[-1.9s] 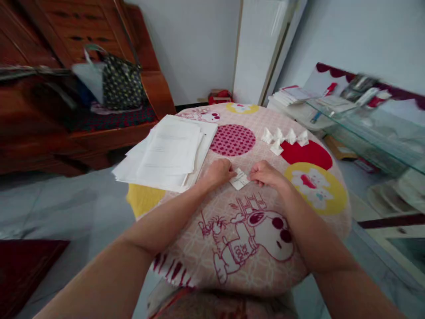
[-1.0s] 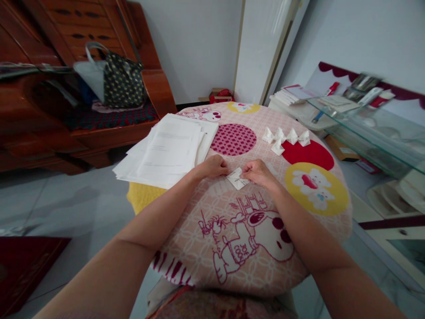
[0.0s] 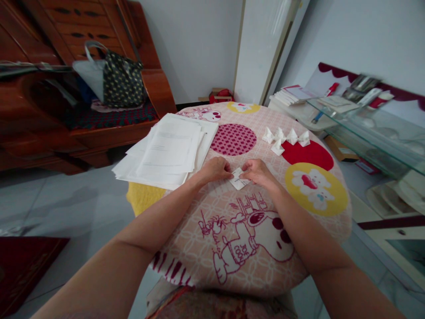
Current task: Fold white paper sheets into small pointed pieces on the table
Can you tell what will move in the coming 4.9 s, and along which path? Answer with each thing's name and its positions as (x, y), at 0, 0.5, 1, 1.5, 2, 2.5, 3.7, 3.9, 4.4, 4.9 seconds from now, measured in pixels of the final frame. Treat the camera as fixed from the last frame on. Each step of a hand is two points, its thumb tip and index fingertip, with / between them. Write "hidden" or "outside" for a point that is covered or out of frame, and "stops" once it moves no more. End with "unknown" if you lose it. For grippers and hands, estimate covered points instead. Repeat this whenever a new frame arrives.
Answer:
small folded white paper: (239, 179) (240, 179) (240, 179) (240, 179) (241, 179) (238, 179) (237, 176) (242, 170) (240, 175) (238, 178)
left hand: (231, 176)/(229, 176) (234, 174)/(231, 176) (235, 174)/(231, 176) (237, 177)/(231, 176) (237, 177)/(231, 175) (234, 176)/(231, 174) (234, 169)/(233, 170) (237, 165)/(235, 164) (239, 171)/(238, 168) (235, 174)/(238, 168)
right hand: (241, 177)/(241, 171) (242, 176)/(247, 178) (241, 176)/(247, 178) (242, 176)/(245, 177) (249, 181)/(252, 178) (244, 179)/(243, 178) (243, 175)/(249, 175) (246, 160)/(249, 168) (241, 172)/(236, 164) (243, 174)/(244, 172)

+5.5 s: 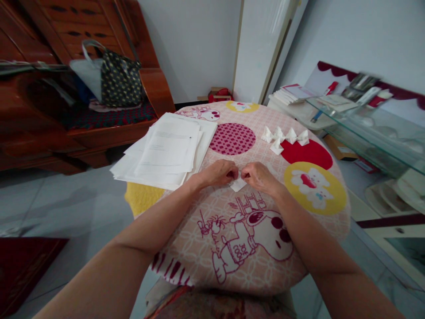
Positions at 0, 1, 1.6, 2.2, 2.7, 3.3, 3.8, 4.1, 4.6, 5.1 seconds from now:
left hand: (230, 178)/(234, 181) (227, 183)/(231, 182) (228, 178)/(230, 177) (229, 176)/(229, 174) (228, 176)/(231, 171) (227, 174)/(234, 170) (229, 175)/(238, 180) (229, 175)/(238, 179) (229, 176)/(236, 177) (230, 178)/(237, 173)
right hand: (247, 178)/(244, 184) (244, 182)/(244, 187) (245, 181)/(248, 183) (245, 178)/(248, 181) (245, 178)/(247, 181) (245, 178)/(247, 180) (241, 180)/(246, 180) (251, 180)/(250, 178) (234, 179)/(241, 178) (234, 180)/(241, 178)

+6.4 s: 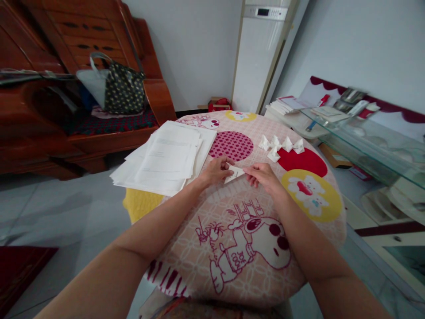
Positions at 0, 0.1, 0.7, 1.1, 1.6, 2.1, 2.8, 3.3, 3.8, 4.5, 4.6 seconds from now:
small folded white paper: (234, 173) (234, 168) (237, 168) (237, 167) (238, 167) (239, 168) (241, 163) (241, 163) (237, 165) (240, 166) (240, 167)
left hand: (233, 174)/(233, 167) (234, 171)/(233, 163) (238, 168)/(230, 174) (238, 166)/(231, 172) (238, 165)/(234, 172) (238, 166)/(235, 172) (238, 162)/(237, 167) (238, 166)/(237, 166) (236, 168)/(235, 163) (239, 169)/(239, 164) (240, 168)/(239, 168)
right hand: (241, 169)/(247, 176) (239, 170)/(242, 176) (242, 167)/(243, 173) (243, 168)/(243, 171) (242, 169)/(241, 170) (243, 172)/(242, 173) (240, 166)/(239, 167) (239, 166)/(237, 174) (236, 170)/(236, 177) (242, 164)/(242, 166) (242, 164)/(242, 167)

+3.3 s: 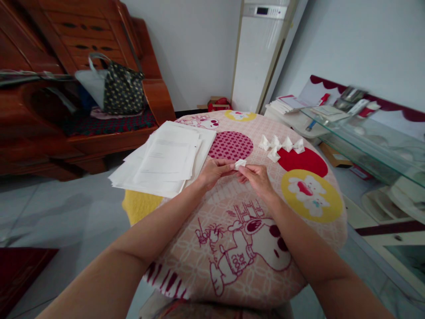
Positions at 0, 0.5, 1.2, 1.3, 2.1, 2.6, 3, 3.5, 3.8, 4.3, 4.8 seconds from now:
small folded white paper: (240, 164) (237, 165) (240, 166) (240, 167) (238, 171) (239, 172) (240, 174) (235, 174) (235, 174) (237, 181) (239, 174)
left hand: (237, 166)/(237, 166) (236, 169)/(234, 164) (239, 170)/(239, 164) (240, 169)/(239, 168) (241, 169)/(233, 174) (243, 172)/(236, 176) (244, 173)/(237, 179) (237, 166)/(231, 176) (237, 166)/(233, 176) (243, 172)/(233, 183) (238, 170)/(233, 180)
right hand: (238, 166)/(237, 174) (235, 171)/(236, 178) (242, 164)/(242, 166) (242, 165)/(242, 168) (241, 166)/(242, 173) (244, 166)/(245, 174) (242, 169)/(246, 175) (238, 174)/(242, 182) (238, 173)/(245, 181) (239, 175)/(244, 182) (244, 172)/(247, 178)

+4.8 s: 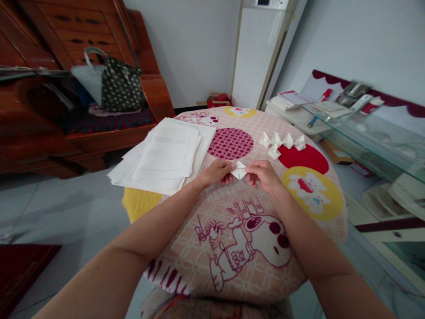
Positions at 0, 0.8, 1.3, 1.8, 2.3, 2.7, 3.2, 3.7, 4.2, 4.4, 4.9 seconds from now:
small folded white paper: (239, 171) (233, 186) stops
left hand: (238, 167)/(233, 177) (236, 176)/(229, 181) (229, 182)/(234, 186) (230, 189)/(231, 190) (228, 185)/(230, 188) (229, 182)/(227, 188) stops
right hand: (244, 169)/(247, 175) (233, 188)/(242, 191) (241, 189)/(239, 187) (241, 192)/(239, 189) (242, 187)/(244, 193) (241, 184)/(243, 187) (240, 184)/(244, 187) (241, 182)/(244, 185) (237, 184)/(242, 185) (241, 185)/(242, 185) (237, 184)/(242, 184)

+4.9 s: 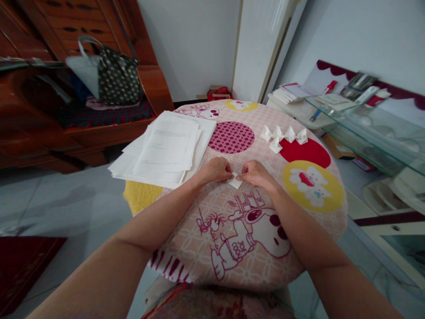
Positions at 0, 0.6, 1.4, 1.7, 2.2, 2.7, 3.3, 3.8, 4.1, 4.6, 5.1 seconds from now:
small folded white paper: (235, 181) (235, 181) (238, 171) (240, 162) (238, 163) (237, 165) (234, 181) stops
left hand: (230, 177)/(228, 180) (227, 179)/(230, 176) (235, 171)/(239, 167) (237, 167)/(240, 163) (237, 166)/(231, 169) (232, 165)/(232, 166) (225, 183)/(229, 183) (228, 183)/(232, 185) (229, 178)/(228, 182) (226, 178)/(224, 180) (226, 178)/(223, 180)
right hand: (238, 178)/(243, 178) (238, 179)/(243, 178) (238, 172)/(244, 176) (237, 168)/(240, 170) (240, 168)/(241, 171) (242, 167)/(245, 169) (241, 185)/(240, 187) (241, 186)/(242, 190) (239, 182)/(241, 185) stops

